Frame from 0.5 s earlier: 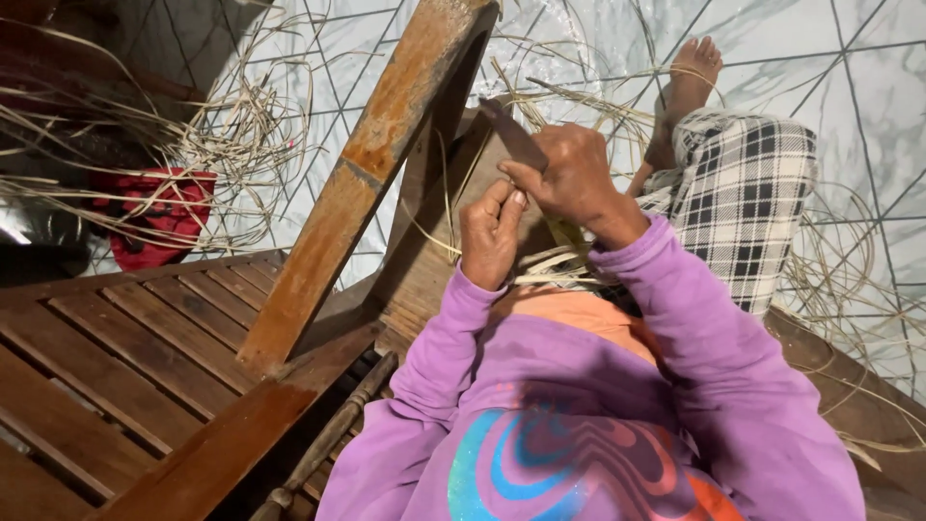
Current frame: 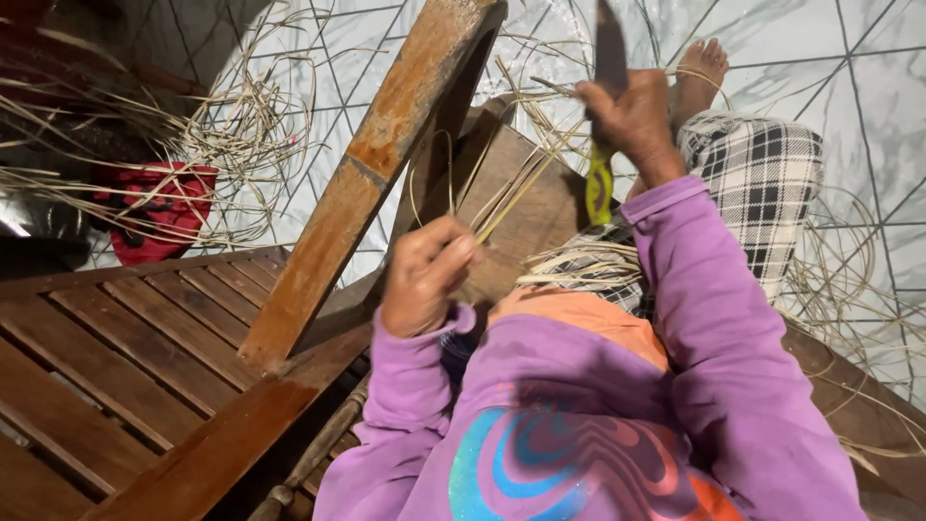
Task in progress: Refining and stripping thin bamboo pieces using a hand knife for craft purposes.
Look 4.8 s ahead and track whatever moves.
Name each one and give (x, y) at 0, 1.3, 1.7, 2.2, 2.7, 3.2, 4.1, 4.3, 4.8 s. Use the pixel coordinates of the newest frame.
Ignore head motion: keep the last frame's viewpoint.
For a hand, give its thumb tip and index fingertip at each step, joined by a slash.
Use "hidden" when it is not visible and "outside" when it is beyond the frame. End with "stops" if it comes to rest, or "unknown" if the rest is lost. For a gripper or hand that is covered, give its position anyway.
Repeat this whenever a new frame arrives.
knife with yellow-green handle: (605, 116) (578, 134) (661, 98) (540, 193) (569, 147) (645, 113) (565, 181) (598, 105) (659, 48)
thin bamboo strips: (506, 200) (514, 179) (485, 202) (509, 180) (528, 181) (517, 194) stops
left hand: (472, 240)/(473, 262) (545, 199)/(548, 224) (461, 274)/(459, 307) (525, 195)/(528, 201) (558, 217)/(558, 244) (482, 226)/(485, 259) (529, 200)/(530, 227) (534, 212)/(533, 240) (459, 269)/(463, 307)
right hand: (581, 80)/(593, 104) (550, 113)/(575, 127) (655, 58)/(681, 31) (513, 172)/(520, 174) (544, 113)/(564, 133) (655, 60)/(721, 35) (537, 153)/(557, 160) (579, 72)/(599, 84) outside/(660, 30)

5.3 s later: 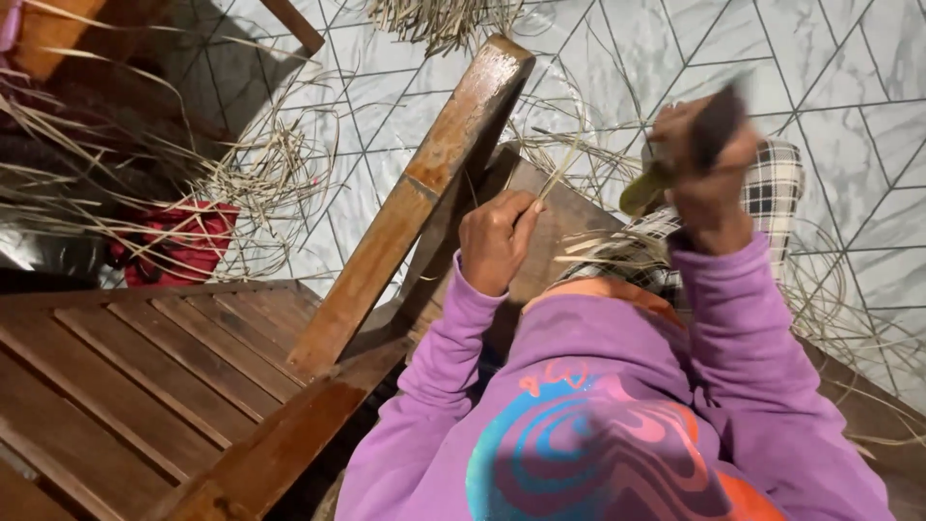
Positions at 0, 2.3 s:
knife with yellow-green handle: (680, 156) (822, 118)
thin bamboo strips: (550, 182) (523, 210)
left hand: (538, 203)/(533, 212) (522, 185)/(518, 200)
right hand: (661, 122)/(661, 139) (843, 86)/(820, 64)

